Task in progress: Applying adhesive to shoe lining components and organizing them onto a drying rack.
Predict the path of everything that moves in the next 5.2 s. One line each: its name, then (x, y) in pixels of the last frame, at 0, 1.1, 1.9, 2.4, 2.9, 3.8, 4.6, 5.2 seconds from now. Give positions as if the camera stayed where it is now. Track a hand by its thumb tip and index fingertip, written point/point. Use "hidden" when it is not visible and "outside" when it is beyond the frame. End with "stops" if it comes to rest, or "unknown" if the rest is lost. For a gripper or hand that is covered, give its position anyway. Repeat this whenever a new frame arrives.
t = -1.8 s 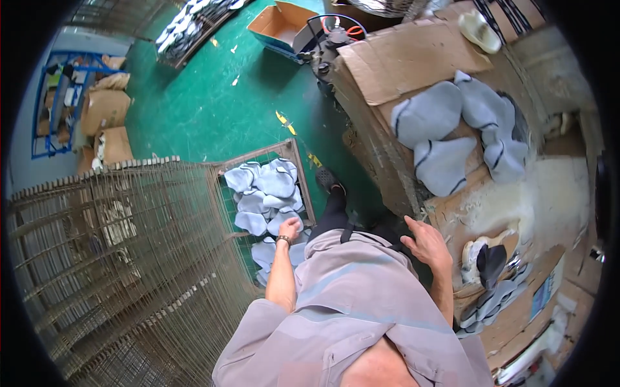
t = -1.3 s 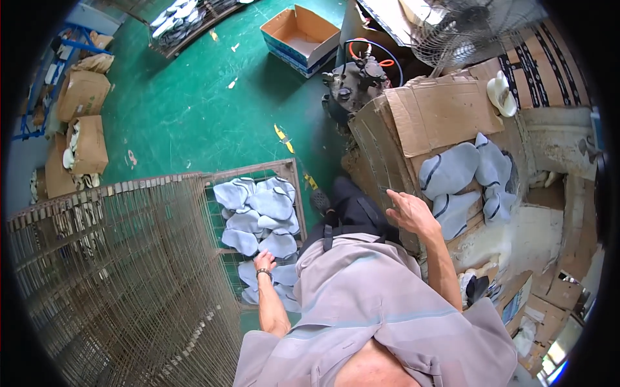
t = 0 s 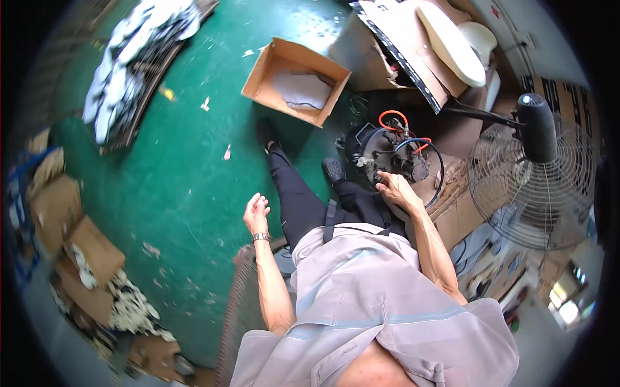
stack of grey shoe linings: (301, 90) (302, 98) (312, 84) (309, 116) (371, 213) (427, 332) (442, 343) (481, 325)
left hand: (259, 199)/(256, 193) (246, 153)/(247, 158) (255, 111)/(269, 117) (278, 113)/(295, 117) (384, 241)/(383, 230) (455, 305)/(446, 301) (458, 329)/(449, 330) (489, 319)/(489, 317)
right hand: (377, 186)/(379, 177) (313, 100)/(313, 105) (315, 98)/(327, 91) (279, 211)/(313, 164) (346, 291)/(368, 270) (424, 343)/(428, 338) (438, 353)/(443, 350) (478, 340)/(482, 331)

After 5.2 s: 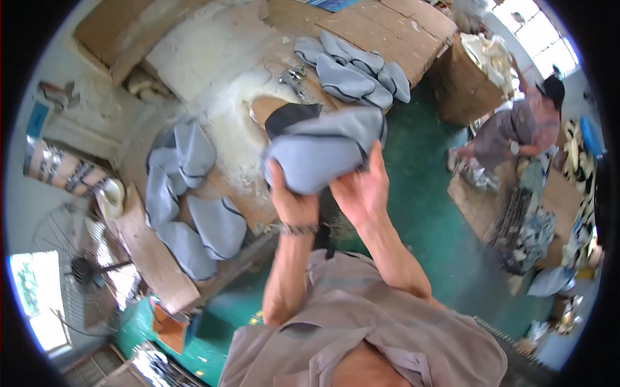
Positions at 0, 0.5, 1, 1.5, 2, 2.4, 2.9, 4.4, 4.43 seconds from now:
stack of grey shoe linings: (325, 150) (290, 121) (298, 122) (285, 114) (298, 136) (295, 131) (286, 121) stops
metal adhesive spray gun: (294, 81) (294, 81) (294, 81) (294, 81) (294, 81) (294, 81) (294, 81) (312, 69) (317, 68)
left hand: (264, 162)/(279, 144) (265, 151)/(272, 141) (268, 151)/(270, 141) (255, 148)/(259, 137) (263, 171)/(272, 157) (257, 158)/(265, 167) (323, 138)/(295, 108) (311, 145)/(293, 111) (311, 146)/(293, 111)
right hand: (383, 142)/(348, 129) (333, 107)/(314, 107) (327, 92)/(311, 100) (313, 88)/(302, 96) (326, 112)/(318, 119) (321, 113)/(318, 119) (321, 112)/(316, 120) (318, 83)/(322, 79) (324, 83)/(327, 80)

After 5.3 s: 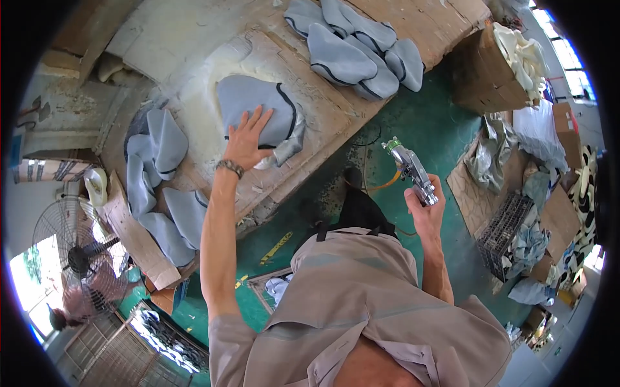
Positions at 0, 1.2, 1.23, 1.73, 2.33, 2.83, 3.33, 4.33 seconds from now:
metal adhesive spray gun: (412, 171) (480, 192) (482, 196) (500, 219) (475, 257) (447, 306) (401, 355) outside
left hand: (271, 154)/(269, 110) (289, 155)/(262, 111) (290, 155)/(262, 112) (290, 221)/(281, 218) (310, 258)/(307, 255) (293, 247)/(290, 245) (296, 255)/(294, 252) (298, 253)/(298, 250)
right hand: (409, 188)/(418, 183) (479, 212)/(481, 165) (480, 215)/(480, 168) (500, 239)/(494, 190) (477, 271)/(474, 219) (447, 315)/(456, 268) (412, 341)/(415, 328) outside

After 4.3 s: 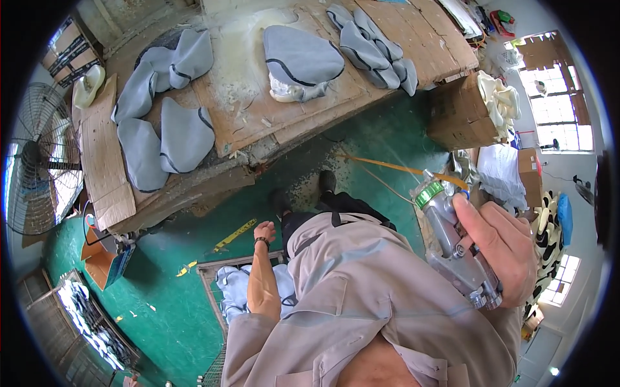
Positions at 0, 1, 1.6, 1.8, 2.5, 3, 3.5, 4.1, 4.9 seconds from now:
metal adhesive spray gun: (455, 244) (502, 184) (514, 150) (510, 126) (501, 109) (501, 107) (508, 135) (513, 132) (516, 121)
left hand: (273, 221)/(271, 220) (290, 62)/(283, 53) (281, 64)/(274, 56) (278, 58)/(266, 41) (291, 238)/(293, 236) (276, 207)/(273, 206) (289, 228)/(287, 225) (276, 157)/(271, 152) (294, 76)/(292, 72)
right hand: (462, 246)/(462, 196) (491, 205)/(494, 164) (503, 171)/(501, 139) (502, 149)/(500, 119) (506, 115)/(491, 96) (506, 118)/(495, 93) (516, 144)/(501, 126) (509, 141)/(506, 111) (523, 137)/(507, 118)

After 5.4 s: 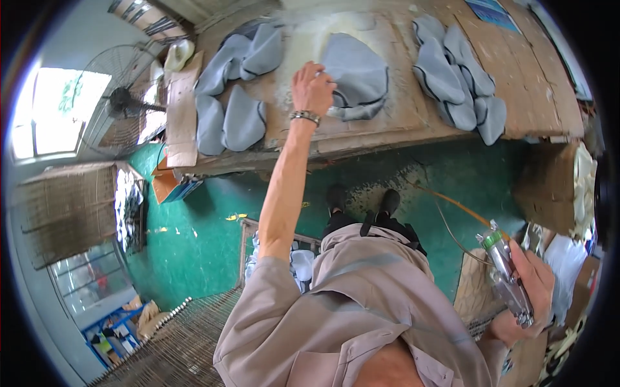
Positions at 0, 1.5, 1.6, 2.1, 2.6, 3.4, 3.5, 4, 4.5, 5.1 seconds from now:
metal adhesive spray gun: (506, 274) (345, 121) (330, 97) (273, 37) (296, 68) (296, 68) (296, 68) (296, 68) hidden hidden
grey shoe lining with black trim: (353, 68) (269, 115) (269, 115) (269, 115) (269, 115) (288, 107) (284, 108) (246, 124) (232, 197) (237, 267)
grey shoe lining with black trim: (243, 120) (243, 120) (243, 120) (243, 120) (243, 120) (240, 114) (236, 118) (193, 136) (230, 286) (360, 300)
grey shoe lining with black trim: (209, 125) (209, 125) (209, 125) (209, 125) (209, 125) (209, 125) (209, 125) (192, 149) (243, 256) (369, 325)
left hand: (331, 86)/(329, 84) (251, 174)/(245, 164) (256, 190)/(252, 181) (252, 227)/(248, 222) (247, 171)/(244, 169) (234, 136)/(227, 141) (231, 137)/(225, 141) (198, 150)/(192, 151) (252, 273)/(255, 279) (372, 302)/(377, 309)
right hand: (509, 288)/(515, 251) (354, 152)/(350, 97) (342, 124)/(336, 77) (290, 45)/(283, 29) (288, 108)/(293, 103) (303, 120)/(307, 120) (300, 118)/(305, 118) (254, 116)/(258, 115) (214, 189)/(214, 184) (227, 280)/(225, 277)

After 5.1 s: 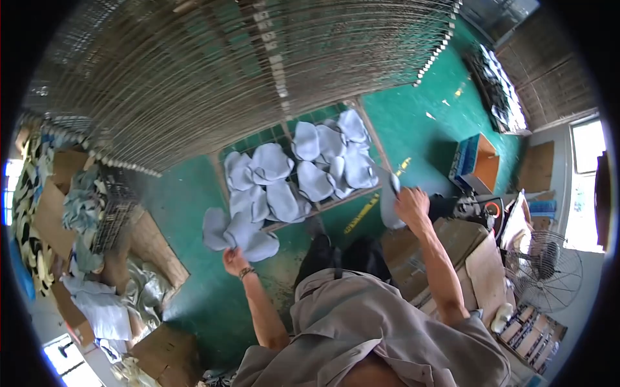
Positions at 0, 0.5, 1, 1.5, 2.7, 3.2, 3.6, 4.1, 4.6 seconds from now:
grey shoe lining with black trim: (391, 201) (314, 145) (344, 177) (366, 199) (353, 127) (356, 144) (356, 144) hidden hidden
grey shoe lining with black trim: (247, 235) (253, 264) (255, 251) (270, 215) (327, 133) (335, 133) stops
grey shoe lining with black trim: (219, 229) (224, 276) (226, 270) (238, 227) (299, 131) (305, 134) (303, 143) stops
hinged wire rack shelf: hidden (299, 116) (321, 155) (314, 179) stops
left hand: (237, 248)/(228, 246) (241, 284)/(232, 288) (243, 279)/(232, 283) (254, 243)/(243, 243) (310, 145)/(309, 148) (320, 149)/(316, 154) (317, 157)/(312, 160) (310, 161)/(306, 157) (313, 170)/(309, 167)
right hand: (400, 200)/(402, 199) (339, 133)/(324, 109) (350, 177)/(342, 158) (375, 198)/(375, 194) (365, 138)/(370, 130) (331, 158)/(326, 149) (333, 158)/(328, 150) (330, 153)/(331, 143) (318, 158)/(316, 153)

